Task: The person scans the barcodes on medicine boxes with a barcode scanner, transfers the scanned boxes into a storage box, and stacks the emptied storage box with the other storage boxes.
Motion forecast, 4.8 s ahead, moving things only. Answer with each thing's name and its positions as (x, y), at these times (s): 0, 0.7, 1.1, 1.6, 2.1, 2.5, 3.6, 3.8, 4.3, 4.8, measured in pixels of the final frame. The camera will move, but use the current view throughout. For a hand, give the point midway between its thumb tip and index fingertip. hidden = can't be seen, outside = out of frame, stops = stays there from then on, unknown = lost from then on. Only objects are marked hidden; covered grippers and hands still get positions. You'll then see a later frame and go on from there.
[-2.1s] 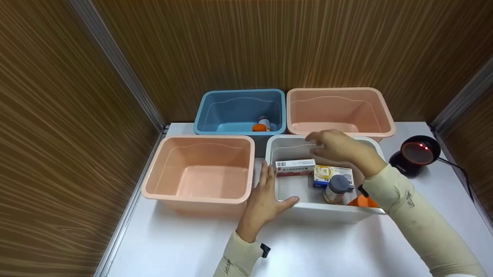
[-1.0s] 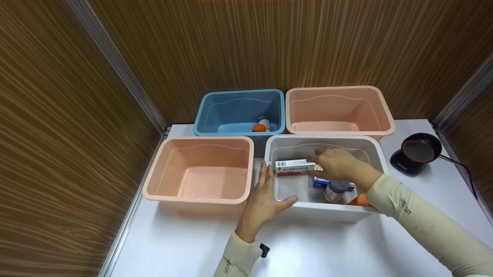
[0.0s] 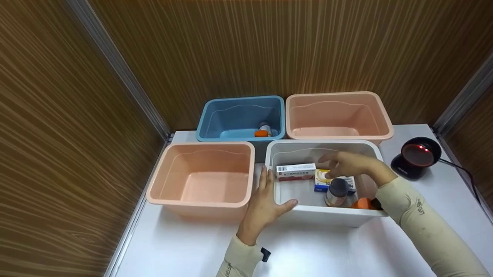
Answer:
gray-capped medicine bottle: (337, 192) (337, 195) (336, 194) (338, 192) (338, 186) (339, 181) (351, 163) (357, 159) (378, 144) (405, 146)
right hand: (325, 169) (327, 180) (326, 178) (327, 174) (330, 166) (334, 158) (350, 148) (356, 148) (382, 128) (404, 129)

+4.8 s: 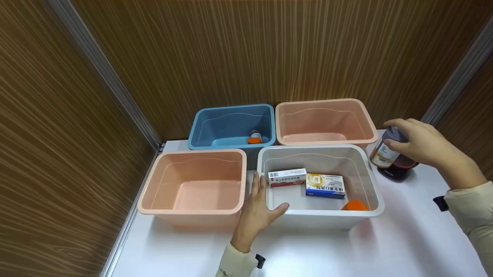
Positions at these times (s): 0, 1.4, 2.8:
gray-capped medicine bottle: (388, 148) (404, 163) (341, 131)
right hand: (387, 133) (409, 145) (343, 120)

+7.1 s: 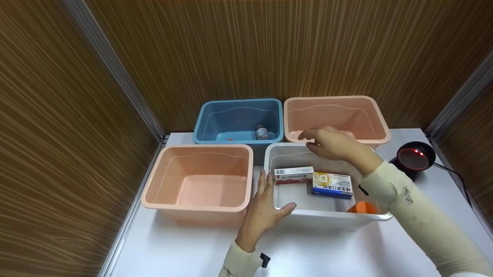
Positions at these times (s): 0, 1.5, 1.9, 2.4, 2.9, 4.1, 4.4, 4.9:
orange bottle: (362, 209) (362, 209) (362, 209) hidden hidden (349, 203) (355, 196) (370, 181)
right hand: (306, 142) (336, 186) (342, 157) (342, 191) (344, 193) (341, 189) (346, 182) (367, 161)

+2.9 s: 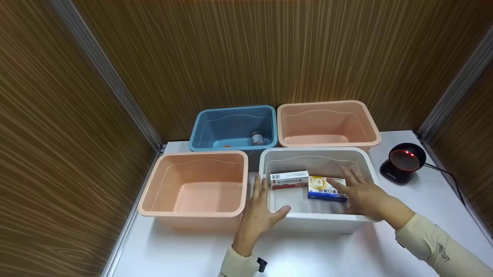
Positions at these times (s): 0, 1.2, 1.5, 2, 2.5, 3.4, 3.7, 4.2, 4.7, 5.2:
orange bottle: hidden (343, 205) (348, 197) (360, 182) (384, 178) (404, 162) (401, 166) (403, 168) (414, 162) (416, 160)
right hand: (338, 195) (335, 191) (339, 184) (357, 163) (382, 157) (403, 150) (404, 158) (413, 165) (418, 152) (422, 147)

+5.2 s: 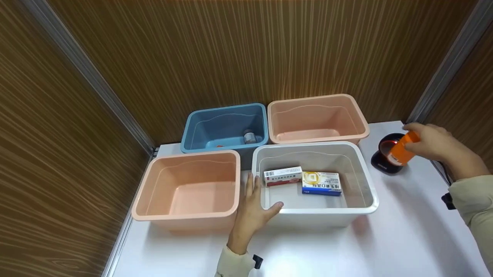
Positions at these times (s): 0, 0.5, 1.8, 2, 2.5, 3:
orange bottle: (404, 149) (398, 154) (385, 151) (388, 153) (375, 135) (344, 127)
right hand: (409, 137) (397, 141) (388, 142) (388, 141) (379, 124) (345, 115)

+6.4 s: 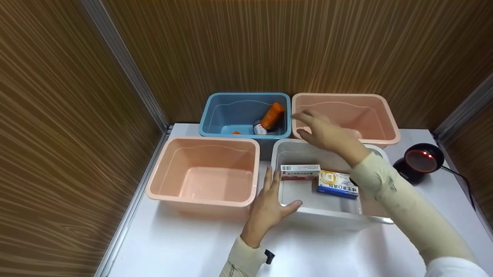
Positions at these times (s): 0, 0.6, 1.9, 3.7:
red and white medicine box: (300, 172) (299, 172) (318, 153) (426, 180)
right hand: (297, 124) (310, 169) (336, 144) (450, 177)

